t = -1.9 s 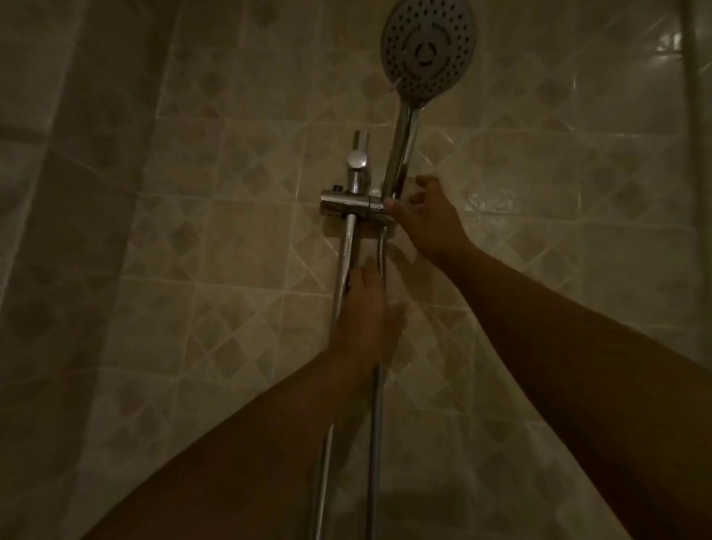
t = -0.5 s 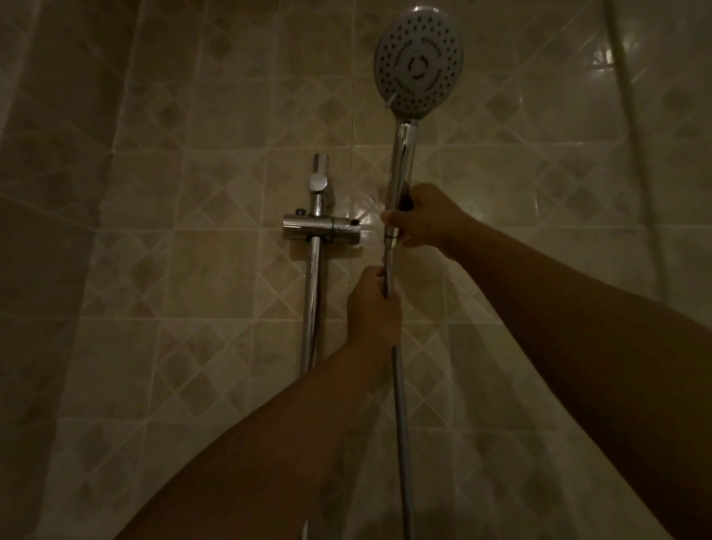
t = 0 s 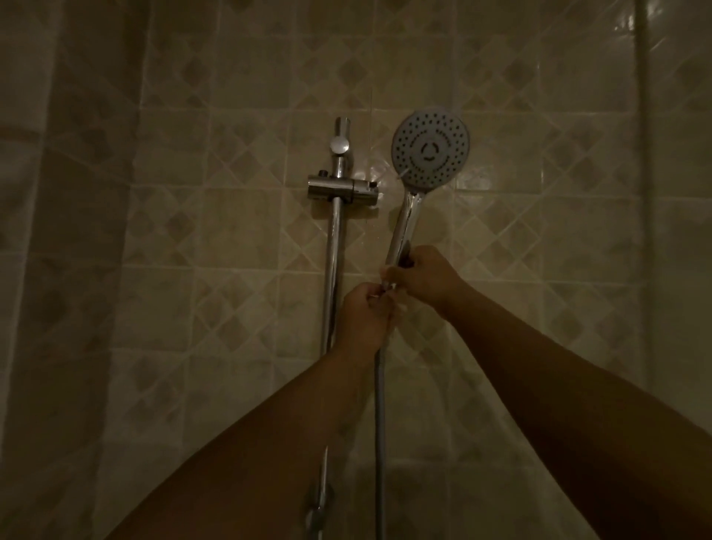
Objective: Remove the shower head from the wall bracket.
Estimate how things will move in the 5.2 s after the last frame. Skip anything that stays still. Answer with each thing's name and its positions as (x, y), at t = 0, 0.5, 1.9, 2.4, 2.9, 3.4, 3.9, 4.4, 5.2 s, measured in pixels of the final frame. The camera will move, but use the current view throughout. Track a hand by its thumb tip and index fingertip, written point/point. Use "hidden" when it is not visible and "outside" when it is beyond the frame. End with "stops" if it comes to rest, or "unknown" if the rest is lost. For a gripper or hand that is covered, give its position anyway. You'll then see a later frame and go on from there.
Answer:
chrome handheld shower head: (423, 173) (356, 297) outside outside outside outside outside outside outside
flexible metal shower hose: (379, 429) outside outside outside outside outside hidden outside outside
left hand: (395, 287)/(395, 302) (351, 421)/(358, 441) outside outside outside outside outside outside outside
right hand: (381, 269)/(390, 276) (334, 382)/(335, 377) outside outside outside outside outside outside outside

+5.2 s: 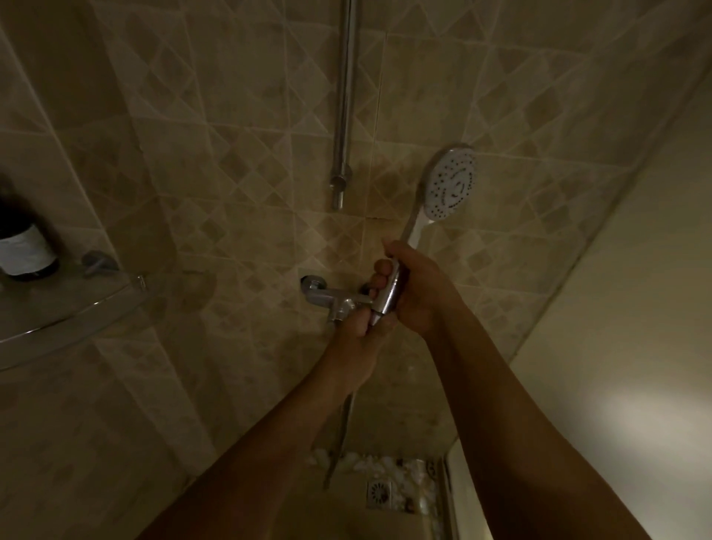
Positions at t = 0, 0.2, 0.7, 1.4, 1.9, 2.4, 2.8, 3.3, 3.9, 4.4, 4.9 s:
chrome handheld shower head: (439, 206) (441, 202) (423, 223) (420, 196) (442, 211) (406, 208) (407, 204) (424, 201) (434, 202) (405, 208) (421, 178)
flexible metal shower hose: (336, 459) (348, 474) (336, 480) (333, 487) (327, 460) (339, 495) (330, 461) (330, 496) (343, 479) (336, 484) (334, 475)
left hand: (390, 314)/(391, 324) (400, 311)/(391, 339) (374, 315)/(369, 322) (376, 312)/(377, 325) (398, 316)/(396, 327) (374, 311)/(373, 321) (385, 318)/(388, 324) (370, 309)/(372, 317) (391, 312)/(393, 343) (366, 313)/(367, 318) (390, 322)/(391, 338)
right hand: (379, 244)/(388, 258) (394, 232)/(403, 258) (370, 254)/(372, 264) (375, 244)/(365, 254) (388, 240)/(397, 262) (370, 249)/(370, 256) (371, 245)/(379, 259) (373, 245)/(365, 256) (390, 234)/(399, 261) (363, 253)/(364, 266) (392, 224)/(397, 248)

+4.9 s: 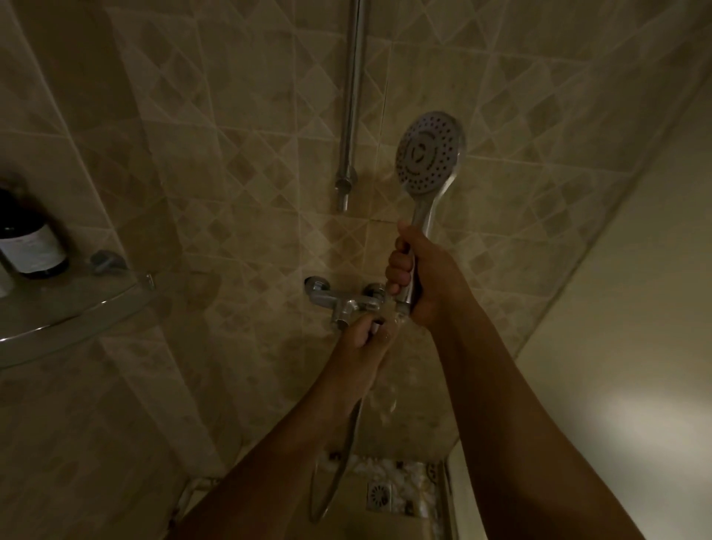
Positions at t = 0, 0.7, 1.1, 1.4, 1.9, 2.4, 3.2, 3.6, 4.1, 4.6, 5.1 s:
chrome handheld shower head: (426, 181) (421, 181) (418, 184) (410, 180) (386, 136) outside outside outside outside outside outside
flexible metal shower hose: (339, 470) (351, 436) (333, 409) (331, 388) (332, 318) (377, 218) (432, 48) outside outside outside outside
left hand: (394, 321)/(395, 337) (390, 306)/(394, 309) (383, 287)/(390, 286) (381, 257)/(388, 236) (384, 210)/(371, 153) (417, 96)/(416, 103) outside outside outside outside outside
right hand: (397, 225)/(402, 249) (384, 236)/(393, 251) (383, 234)/(389, 255) (379, 228)/(380, 245) (365, 193)/(367, 217) (413, 65)/(424, 91) outside outside outside outside outside

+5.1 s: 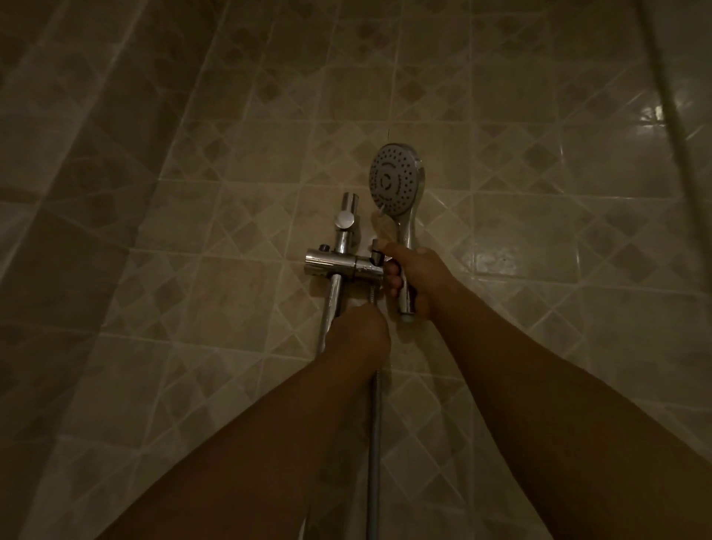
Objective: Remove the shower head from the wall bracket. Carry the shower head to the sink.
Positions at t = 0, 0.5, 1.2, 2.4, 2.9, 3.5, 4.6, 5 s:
chrome handheld shower head: (399, 204) (432, 255) (404, 449) hidden hidden hidden hidden hidden
flexible metal shower hose: (375, 412) (366, 444) (358, 515) (358, 515) (358, 515) hidden hidden hidden
left hand: (371, 330)/(368, 330) (376, 360)/(368, 372) outside unknown
right hand: (375, 243)/(379, 255) (391, 297)/(382, 299) (369, 494)/(376, 522) unknown

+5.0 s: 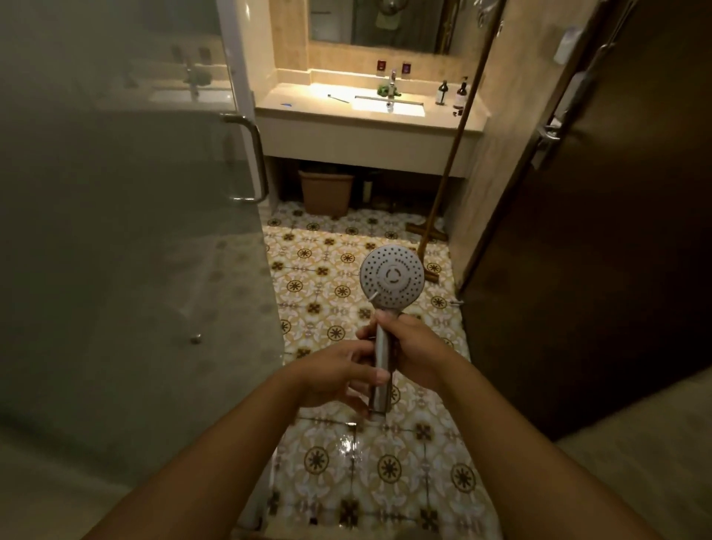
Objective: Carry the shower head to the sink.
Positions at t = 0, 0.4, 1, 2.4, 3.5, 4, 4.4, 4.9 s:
chrome handheld shower head: (388, 301) (395, 238) (405, 160) (372, 84) (354, 68) (356, 69) (349, 78) (326, 91)
left hand: (387, 378)/(394, 362) (390, 291)/(396, 285) (406, 191)/(407, 193) (372, 99)/(375, 101) (354, 75)/(356, 79) (358, 74)/(359, 77) (353, 84)/(353, 85) (331, 95)/(330, 97)
right hand: (373, 314)/(364, 333) (384, 249)/(377, 259) (398, 169)/(393, 177) (368, 90)/(365, 96) (351, 73)/(349, 77) (354, 70)/(350, 74) (350, 80)/(346, 80) (339, 96)/(340, 96)

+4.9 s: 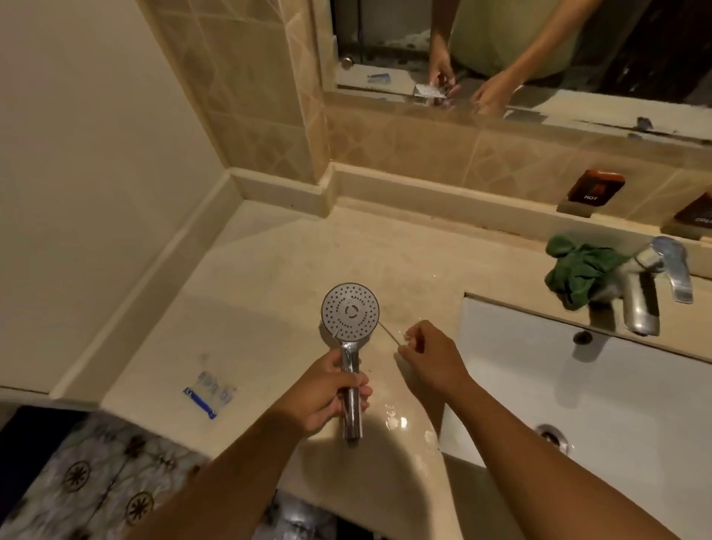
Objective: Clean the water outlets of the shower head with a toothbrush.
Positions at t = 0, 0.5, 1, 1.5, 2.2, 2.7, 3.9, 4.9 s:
chrome handheld shower head: (350, 334) (327, 343) (369, 333) (427, 346) (415, 352) (407, 354) (402, 370) (400, 361)
thin toothbrush with dark bristles: (390, 335) (388, 331) (423, 315) (460, 329) (453, 324) (409, 357) (413, 371) (428, 364)
left hand: (364, 382)/(363, 361) (337, 389)/(340, 372) (374, 385)/(380, 365) (425, 362)/(428, 374) (407, 364)/(410, 382) (400, 370)/(402, 386) (395, 384)/(396, 404) (396, 377)/(399, 397)
right hand: (399, 346)/(406, 340) (395, 338)/(404, 341) (433, 329)/(433, 340) (476, 338)/(466, 365) (466, 330)/(466, 362) (423, 361)/(418, 381) (424, 381)/(422, 405) (439, 372)/(441, 402)

